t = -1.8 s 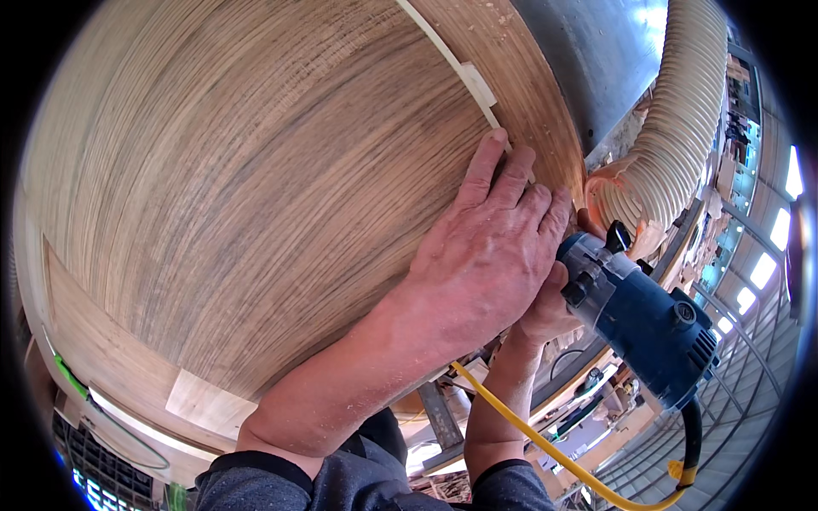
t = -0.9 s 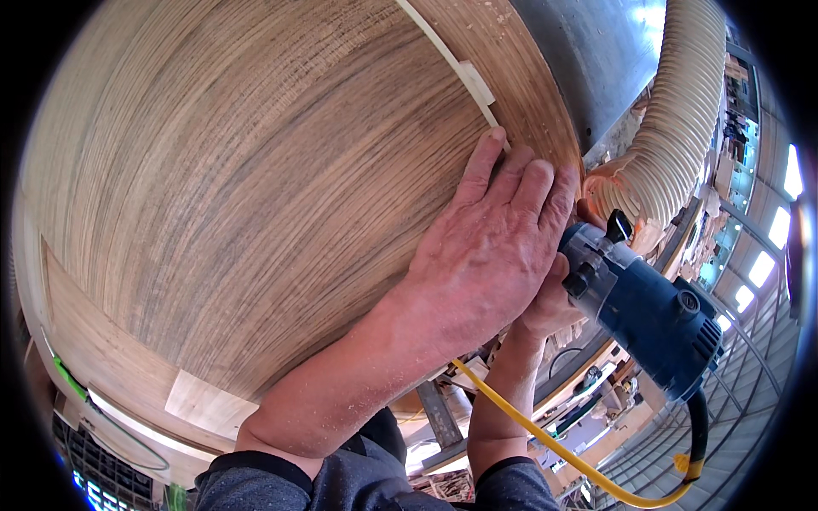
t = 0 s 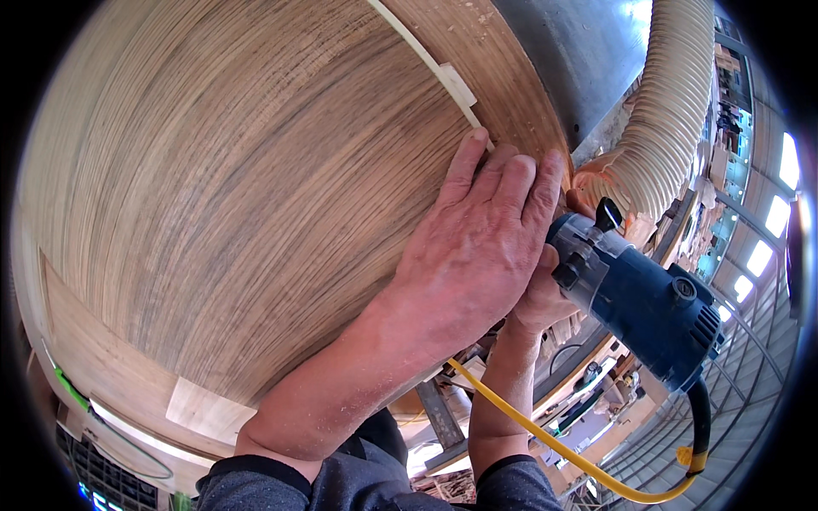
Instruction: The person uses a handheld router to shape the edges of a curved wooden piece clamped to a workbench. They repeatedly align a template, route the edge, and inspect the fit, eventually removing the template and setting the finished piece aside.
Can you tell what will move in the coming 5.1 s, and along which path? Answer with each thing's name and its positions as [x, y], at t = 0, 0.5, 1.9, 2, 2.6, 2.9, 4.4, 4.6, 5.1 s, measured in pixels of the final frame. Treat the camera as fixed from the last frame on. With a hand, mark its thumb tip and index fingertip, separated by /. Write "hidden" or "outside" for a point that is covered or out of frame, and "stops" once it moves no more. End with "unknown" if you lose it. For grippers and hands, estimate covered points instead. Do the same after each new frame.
blue trim router with yellow cord: [638, 300] [638, 294] [609, 419] [602, 415] [590, 402] [592, 402] [564, 398] [540, 381] [543, 388]
left hand: [540, 244]/[548, 151] [526, 227]/[556, 149] [470, 212]/[517, 187] [464, 223]/[512, 191] [463, 193]/[449, 98] [445, 195]/[453, 91] [452, 298]/[459, 245] [467, 324]/[470, 269] [471, 336]/[475, 286]
right hand: [531, 239]/[580, 215] [542, 240]/[581, 202] [575, 393]/[616, 376] [571, 396]/[608, 380] [567, 389]/[599, 377] [570, 388]/[600, 375] [526, 392]/[574, 365] [486, 377]/[546, 339] [474, 365]/[542, 341]

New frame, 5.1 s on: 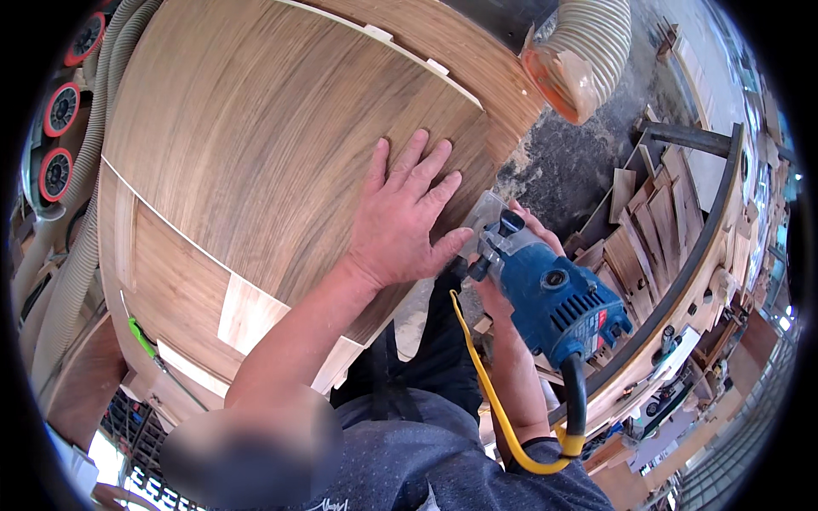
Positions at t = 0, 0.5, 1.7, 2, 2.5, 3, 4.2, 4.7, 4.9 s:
blue trim router with yellow cord: [547, 289] [532, 263] [607, 263] [624, 358] [629, 422] [611, 403] [603, 419] hidden hidden
curved wooden panel, brown on one face and pale on the other: [281, 151] [281, 151] [281, 151] [281, 151] [281, 151] [281, 151] [281, 151] [281, 151] [231, 147]
left hand: [463, 232]/[454, 179] [452, 225]/[461, 180] [441, 201]/[444, 171] [523, 269]/[526, 221] [607, 419]/[628, 397] [615, 360]/[610, 333] [289, 236]/[281, 220] [215, 245]/[210, 246] [196, 222]/[203, 224]
right hand: [469, 261]/[531, 227] [468, 252]/[519, 209] [517, 231]/[566, 189] [586, 324]/[621, 302] [587, 382]/[616, 370] [585, 403]/[601, 394] [606, 374]/[623, 371] [469, 210]/[478, 161] [341, 75]/[350, 22]

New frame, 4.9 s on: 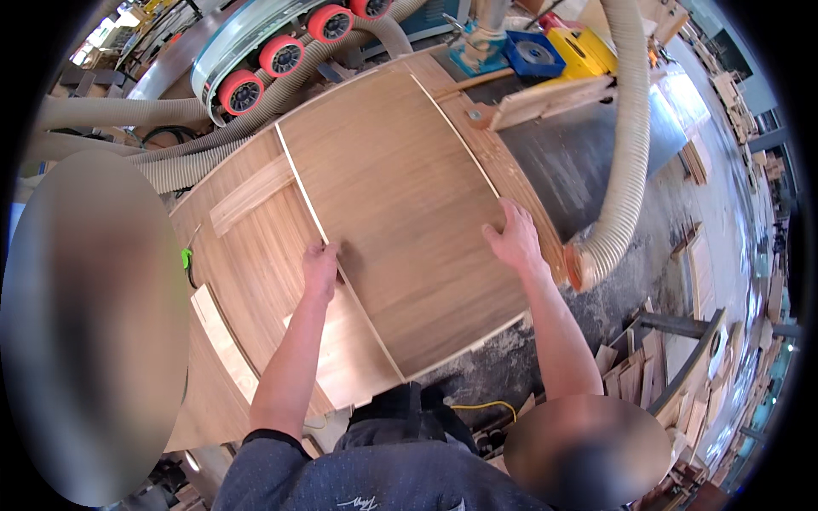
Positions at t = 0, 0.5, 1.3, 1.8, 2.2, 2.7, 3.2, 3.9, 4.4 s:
curved wooden panel, brown on one face and pale on the other: [406, 220] [405, 212] [579, 56] [521, 267] [453, 252] [416, 248] [398, 240] [408, 229] [411, 230]
left hand: [334, 241]/[335, 245] [339, 240]/[338, 245] [438, 343]/[433, 277] [386, 348]/[428, 339] [327, 242]/[359, 239] [326, 253]/[356, 232] [291, 202]/[298, 211] [305, 189]/[303, 200] [305, 198]/[304, 208]
right hand: [489, 226]/[506, 199] [479, 169]/[499, 171] [629, 141]/[596, 143] [647, 312]/[617, 270] [588, 351]/[559, 314] [538, 345]/[514, 323] [471, 327]/[455, 341] [510, 298]/[520, 301] [505, 304]/[514, 305]

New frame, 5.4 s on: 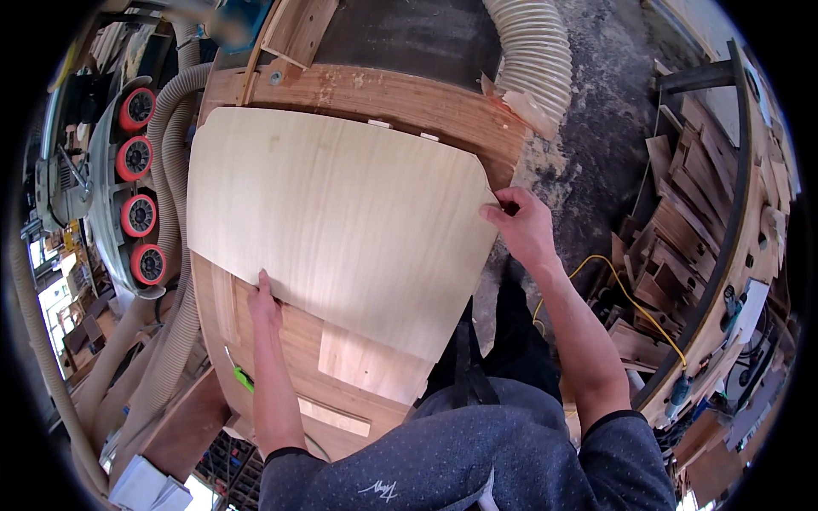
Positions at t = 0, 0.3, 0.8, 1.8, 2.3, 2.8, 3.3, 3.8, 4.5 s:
left hand: [259, 270]/[269, 274] [259, 271]/[268, 274] [256, 270]/[265, 271] [265, 277]/[270, 279] [261, 276]/[268, 280] [440, 256]/[401, 220] [428, 240]/[399, 206] [386, 215]/[364, 187] [546, 272]/[543, 234]
right hand: [487, 210]/[499, 198] [487, 211]/[497, 201] [481, 236]/[500, 220] [465, 267]/[488, 250] [465, 265]/[488, 253] [462, 263]/[485, 253] [459, 258]/[479, 249] [650, 370]/[659, 362] [657, 401]/[672, 394]

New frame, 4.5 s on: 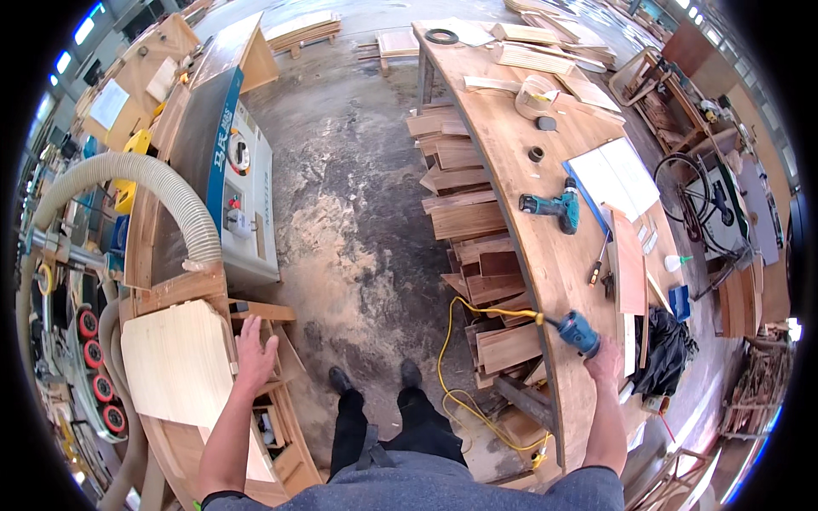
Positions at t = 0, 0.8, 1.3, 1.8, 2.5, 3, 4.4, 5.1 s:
blue trim router with yellow cord: [580, 336] [265, 354] [211, 344] [197, 332] [193, 334] [192, 333] hidden [196, 322]
left hand: [272, 339]/[256, 317] [324, 376]/[291, 346] [247, 359]/[224, 340] [217, 344]/[210, 329] [193, 301]/[186, 296] [207, 302]/[201, 295] stops
right hand: [589, 359]/[599, 338] [328, 325]/[313, 324] [275, 341]/[271, 323] [256, 345]/[259, 316] [236, 358]/[233, 318] [232, 349]/[229, 314] unknown

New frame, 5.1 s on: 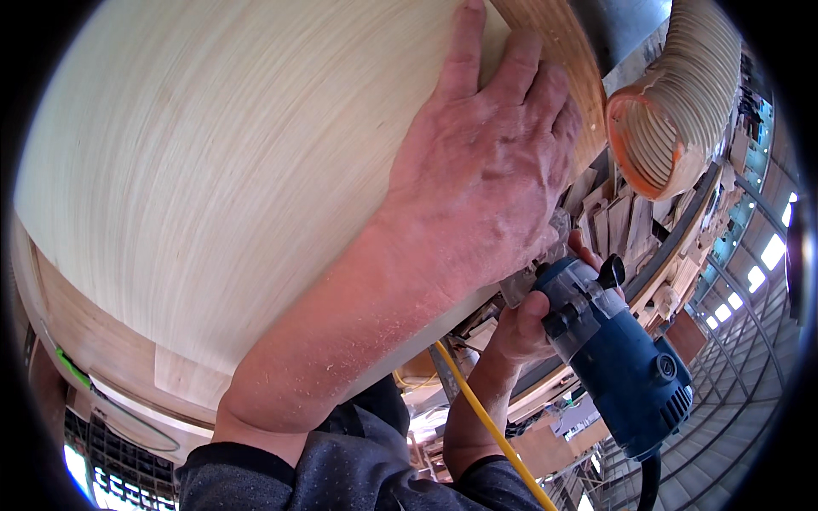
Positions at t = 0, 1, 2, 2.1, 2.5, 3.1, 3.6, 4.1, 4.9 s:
blue trim router with yellow cord: [615, 358] [628, 346] [639, 336] [640, 333] [644, 330] [646, 324] [648, 321] [651, 319] [653, 316]
left hand: [551, 166]/[554, 87] [526, 169]/[542, 84] [546, 167]/[563, 101] [550, 169]/[563, 103] [552, 167]/[560, 105] [550, 170]/[555, 109] [551, 180]/[553, 106] [556, 169]/[556, 109] [558, 168]/[555, 113]
right hand: [531, 293]/[618, 285] [542, 278]/[623, 269] [562, 266]/[622, 246] [564, 265]/[621, 242] [564, 257]/[620, 237] [557, 252]/[630, 238] [557, 249]/[629, 233] [558, 244]/[626, 229] [576, 248]/[624, 225]

